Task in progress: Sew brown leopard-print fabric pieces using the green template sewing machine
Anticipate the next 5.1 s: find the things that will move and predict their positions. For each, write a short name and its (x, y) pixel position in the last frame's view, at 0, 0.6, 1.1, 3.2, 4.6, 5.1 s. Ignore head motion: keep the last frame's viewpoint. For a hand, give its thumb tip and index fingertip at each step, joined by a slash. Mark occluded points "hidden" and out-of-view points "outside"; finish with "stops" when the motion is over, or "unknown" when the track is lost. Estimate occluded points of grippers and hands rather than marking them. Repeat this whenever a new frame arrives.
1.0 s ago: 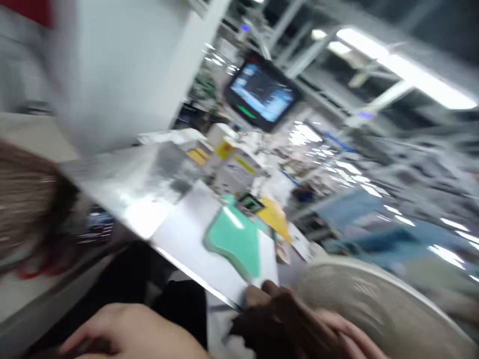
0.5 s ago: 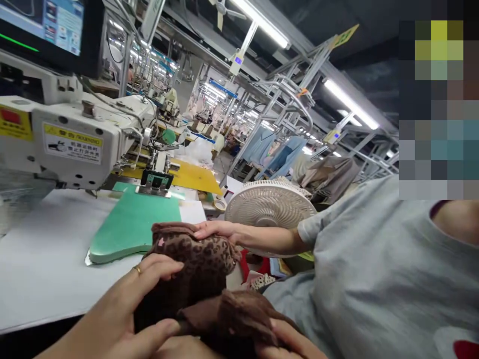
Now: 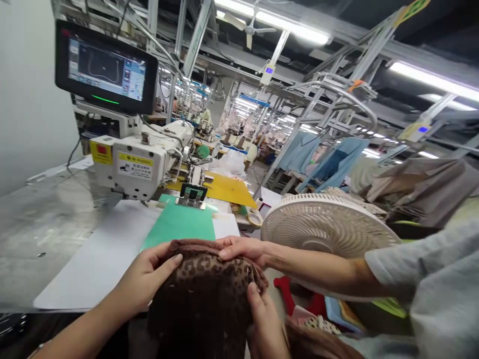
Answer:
brown leopard-print fabric piece: (204, 297) (30, 297) (37, 284) (42, 260) (41, 260) (34, 265)
left hand: (187, 254)/(195, 249) outside outside/(5, 226) (18, 231)/(29, 233) (39, 209)/(32, 216) (15, 219)/(6, 221)
right hand: (238, 272)/(235, 259) (79, 241)/(86, 246) (110, 229)/(112, 215) (120, 277)/(99, 275) (77, 281)/(71, 287) (112, 226)/(107, 225)

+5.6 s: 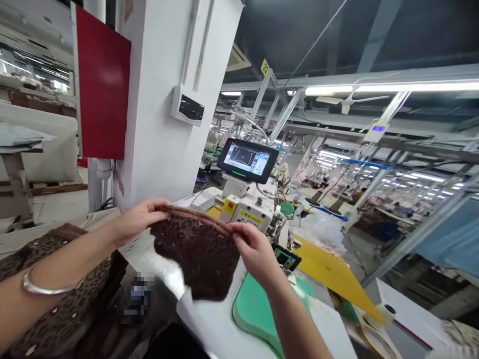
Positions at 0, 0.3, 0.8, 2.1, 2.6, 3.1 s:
brown leopard-print fabric piece: (198, 249) (193, 248) (178, 276) (177, 271) (173, 274) (174, 277)
left hand: (176, 215)/(174, 213) (172, 212)/(173, 209) (176, 231)/(171, 234) (138, 276)/(134, 284) unknown
right hand: (236, 234)/(230, 230) (250, 236)/(247, 237) (217, 262)/(209, 258) (212, 303)/(206, 308) (202, 286)/(204, 268) (198, 271)/(204, 255)

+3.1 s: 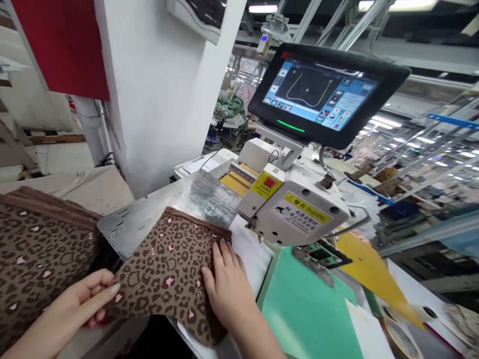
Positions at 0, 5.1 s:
brown leopard-print fabric piece: (174, 271) outside
right hand: (205, 266)/(213, 242) (363, 344)/(348, 315)

